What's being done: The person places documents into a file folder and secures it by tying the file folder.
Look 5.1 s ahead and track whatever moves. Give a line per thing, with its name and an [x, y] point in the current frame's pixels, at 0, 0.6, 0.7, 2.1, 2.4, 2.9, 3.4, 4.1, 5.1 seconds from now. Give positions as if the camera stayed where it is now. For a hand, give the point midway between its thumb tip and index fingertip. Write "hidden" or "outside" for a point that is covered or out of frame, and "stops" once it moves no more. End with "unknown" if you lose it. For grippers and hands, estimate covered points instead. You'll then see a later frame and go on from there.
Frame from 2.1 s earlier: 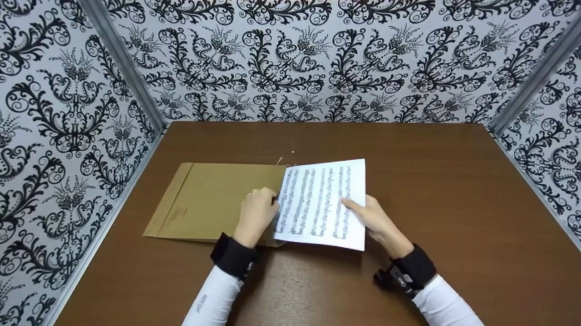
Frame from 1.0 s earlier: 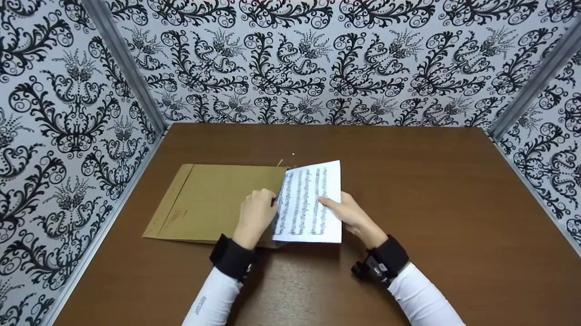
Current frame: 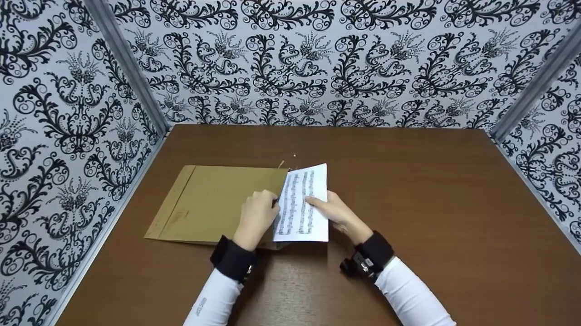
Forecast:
white sheet music pages: [302, 205] [299, 205] [299, 205] [297, 205] [295, 205] [293, 207] [292, 208] [287, 207] [283, 206]
right hand: [306, 198] [301, 199] [300, 198] [308, 208] [304, 208] [300, 210] [299, 215] [290, 213] [280, 213]

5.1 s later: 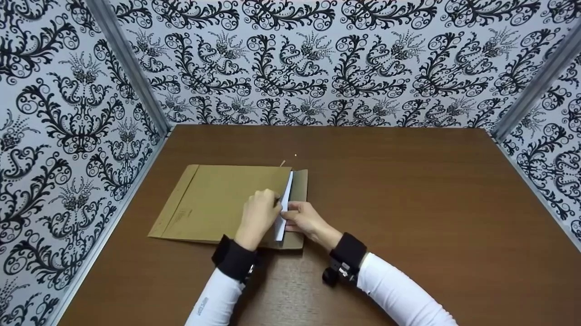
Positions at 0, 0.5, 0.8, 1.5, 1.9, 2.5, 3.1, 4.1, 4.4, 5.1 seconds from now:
left hand: [280, 208] [282, 205] [281, 205] [281, 206] [281, 206] [283, 205] [284, 211] [285, 219] [280, 220] [274, 214]
right hand: [282, 213] [280, 213] [280, 213] [276, 213] [278, 214] [289, 216] [299, 219] [294, 222] [289, 221] [284, 237]

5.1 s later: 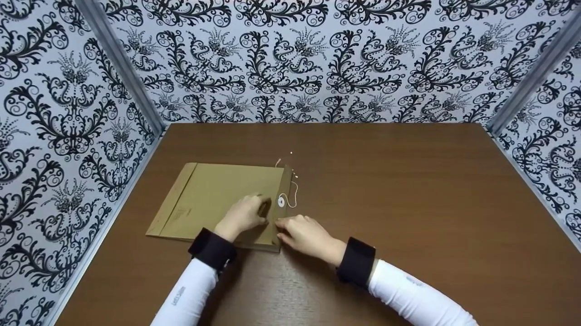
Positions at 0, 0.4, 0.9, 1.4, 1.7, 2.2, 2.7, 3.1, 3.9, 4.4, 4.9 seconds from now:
brown string-tie file envelope: [221, 204] [222, 204] [222, 204] [221, 204] [221, 204] [221, 205] [221, 205] [223, 206] [249, 220] [272, 235] [305, 237]
left hand: [270, 213] [268, 210] [265, 204] [269, 200] [276, 191] [281, 194] [281, 189] [281, 188] [285, 187] [291, 189] [298, 193]
right hand: [280, 235] [279, 237] [279, 241] [280, 242] [281, 242] [282, 242] [280, 240] [286, 240] [323, 226] [336, 215] [346, 202]

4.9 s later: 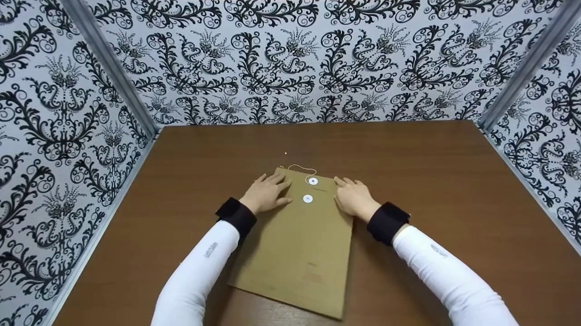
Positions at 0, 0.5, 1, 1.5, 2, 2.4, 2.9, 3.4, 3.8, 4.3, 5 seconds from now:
brown string-tie file envelope: [300, 237] [320, 234] [325, 231] stops
left hand: [293, 193] [298, 198] [299, 198] [298, 195] [309, 181] [315, 182] [308, 183] [309, 183] [301, 188] [293, 200] [295, 223]
right hand: [341, 201] [342, 186] [334, 189] unknown

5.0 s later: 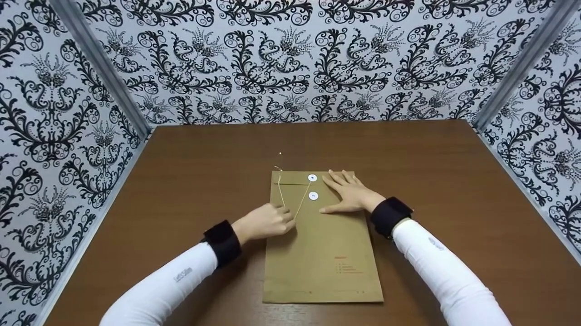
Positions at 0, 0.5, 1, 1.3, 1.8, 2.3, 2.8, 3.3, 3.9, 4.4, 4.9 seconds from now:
left hand: [289, 224] [299, 240] [311, 251] [320, 254] [329, 262] [312, 228] [306, 207] [306, 201] [307, 201] unknown

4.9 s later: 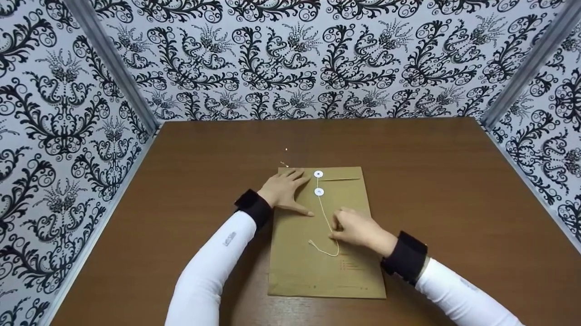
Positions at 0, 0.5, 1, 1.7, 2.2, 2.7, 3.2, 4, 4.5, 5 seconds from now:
right hand: [336, 235] [336, 232] [335, 227] [354, 221] [362, 201] [359, 182] [354, 176] [342, 168] [334, 166] [327, 165]

